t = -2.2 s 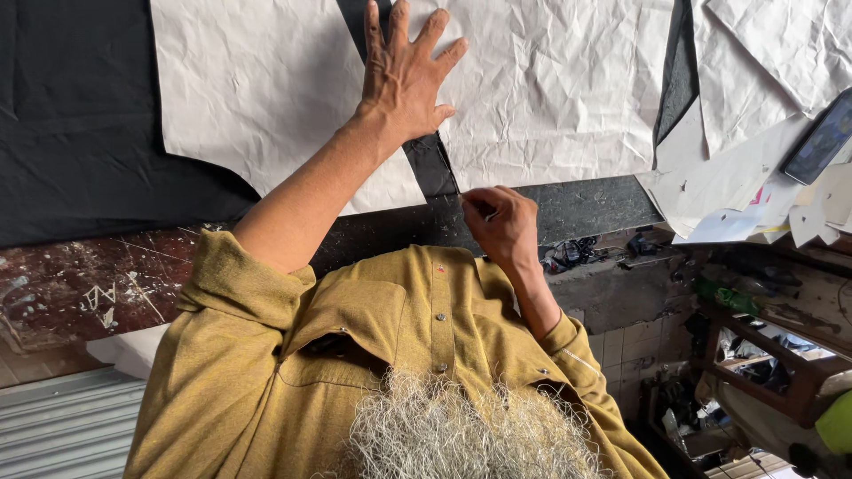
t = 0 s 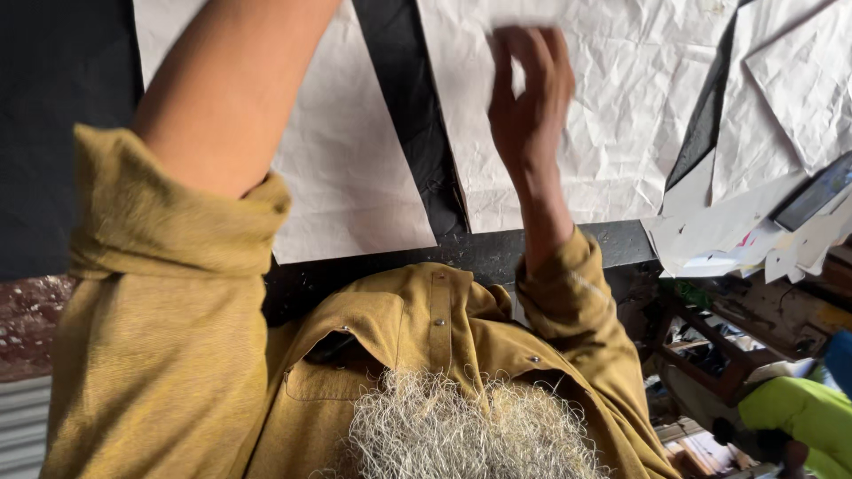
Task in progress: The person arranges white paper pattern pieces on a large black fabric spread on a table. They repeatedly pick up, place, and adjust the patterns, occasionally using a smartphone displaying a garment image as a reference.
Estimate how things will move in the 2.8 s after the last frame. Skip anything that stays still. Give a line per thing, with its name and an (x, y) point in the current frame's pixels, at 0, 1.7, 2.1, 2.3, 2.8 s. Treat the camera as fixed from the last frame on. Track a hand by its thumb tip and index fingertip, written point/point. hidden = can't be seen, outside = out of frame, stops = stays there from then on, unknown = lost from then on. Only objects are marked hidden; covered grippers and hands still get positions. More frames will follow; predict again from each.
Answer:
small white tailor's chalk: hidden (523, 137) outside outside outside
right hand: (507, 36)/(508, 36) (530, 141)/(532, 136) outside outside outside

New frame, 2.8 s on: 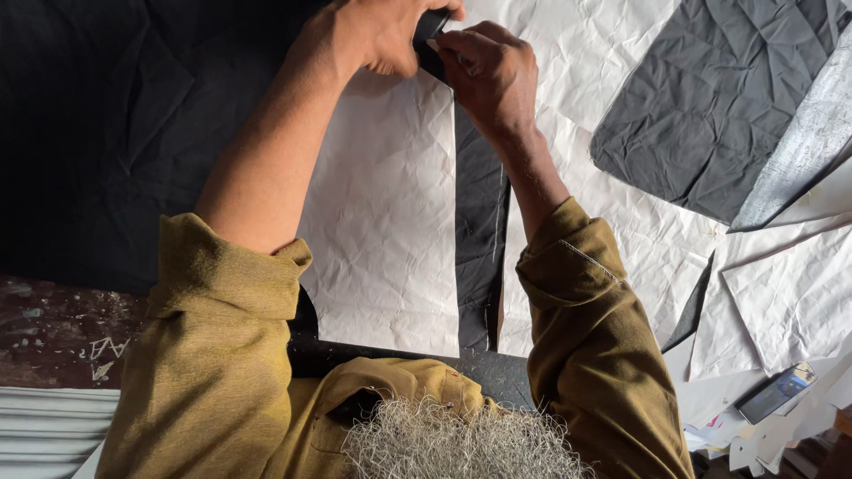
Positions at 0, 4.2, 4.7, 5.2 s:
squarish creased white pattern sheet: (729, 333) (729, 333) (729, 333) (710, 290)
left hand: (390, 58)/(450, 6) (441, 173)/(471, 156) (433, 271)/(447, 260) (532, 267)/(526, 225)
right hand: (443, 47)/(440, 37) (489, 307)/(494, 294) (649, 359)/(643, 365) (657, 349)/(697, 329)

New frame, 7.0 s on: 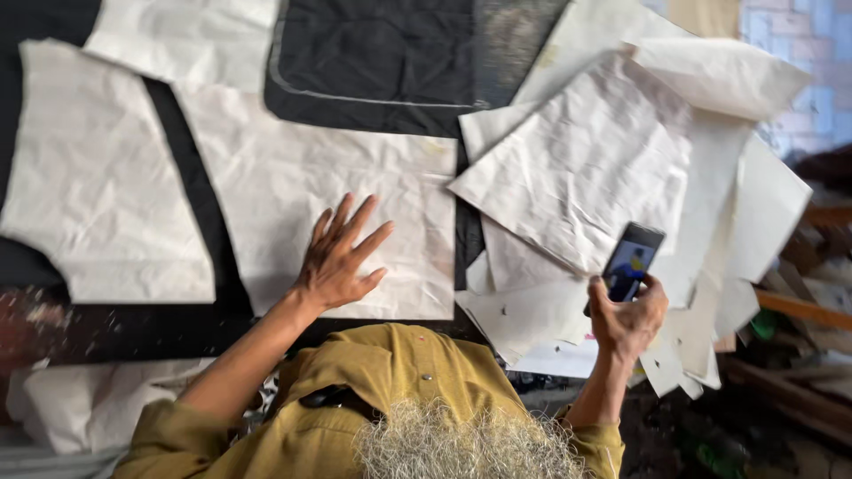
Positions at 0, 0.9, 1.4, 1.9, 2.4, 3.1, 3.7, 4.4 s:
white tapered pattern piece with curved notch: (100, 186) (100, 186) (119, 212) (98, 167) (103, 157) (107, 156) (147, 151) (144, 164)
large wide crumpled white pattern piece: (333, 213) (411, 147) stops
black smartphone: (627, 267) (626, 203) stops
left hand: (383, 276)/(395, 226) (370, 281)/(353, 227) (236, 279)/(215, 234) (241, 254)/(227, 203) (240, 255)/(229, 203) (240, 251)/(229, 201) (202, 122)/(174, 62) (194, 127)/(171, 63)
right hand: (600, 284)/(646, 281) (411, 274)/(415, 247) (280, 294)/(295, 273) (276, 264)/(288, 250) (267, 265)/(271, 260) (259, 265)/(258, 258) stops

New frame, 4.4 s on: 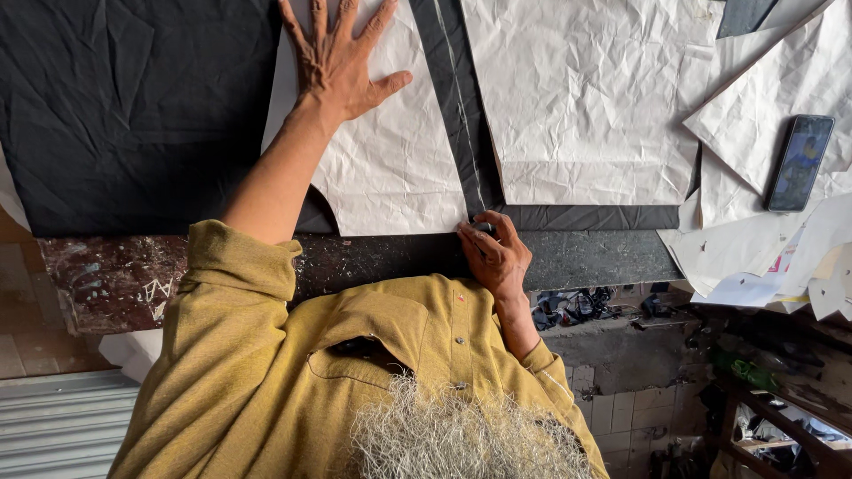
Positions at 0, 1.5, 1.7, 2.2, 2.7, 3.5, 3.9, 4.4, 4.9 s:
white tapered pattern piece with curved notch: (379, 120) (361, 105) (365, 107) (372, 96) (376, 95) (373, 96) stops
left hand: (413, 77)/outside (422, 228)/(439, 178) (422, 227)/(440, 179) (410, 59)/(393, 11) (392, 17)/outside outside outside unknown

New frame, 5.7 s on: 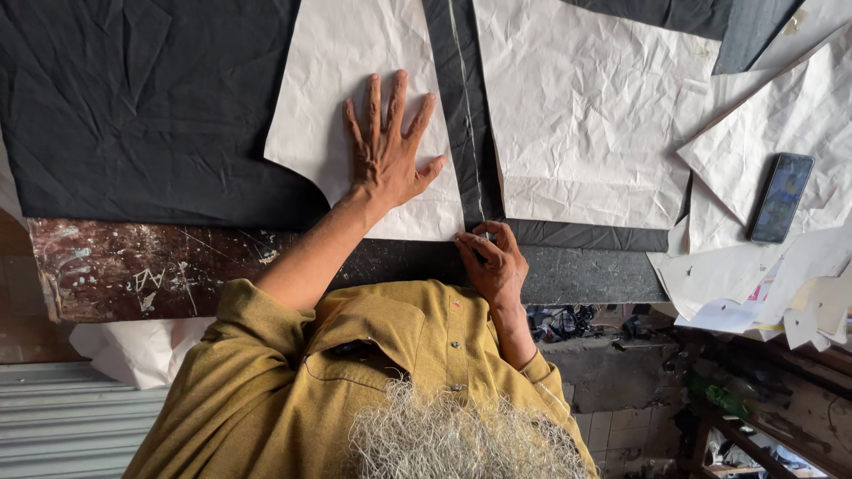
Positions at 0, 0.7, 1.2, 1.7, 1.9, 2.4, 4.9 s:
left hand: (437, 155)/(427, 94) (438, 15)/outside outside outside outside (455, 15)/outside unknown
right hand: (458, 243)/(462, 234) (517, 233)/(510, 220) outside outside outside (283, 113)/(264, 106) (791, 220)/outside

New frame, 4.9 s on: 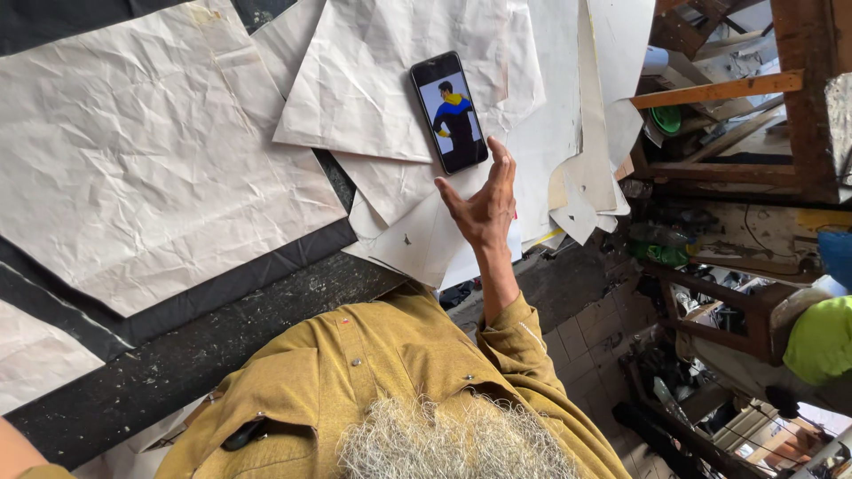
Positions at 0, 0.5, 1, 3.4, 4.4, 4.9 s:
black smartphone: (449, 113) (449, 113) (449, 113) (449, 113) (514, 146) (519, 153)
squarish creased white pattern sheet: (406, 73) (406, 73) (406, 73) (406, 73) (444, 96) (445, 102)
right hand: (437, 183)/(494, 139) (472, 183)/(515, 149) (451, 192)/(499, 151) (477, 183)/(536, 143) (502, 195)/(561, 160) (504, 197)/(553, 170)

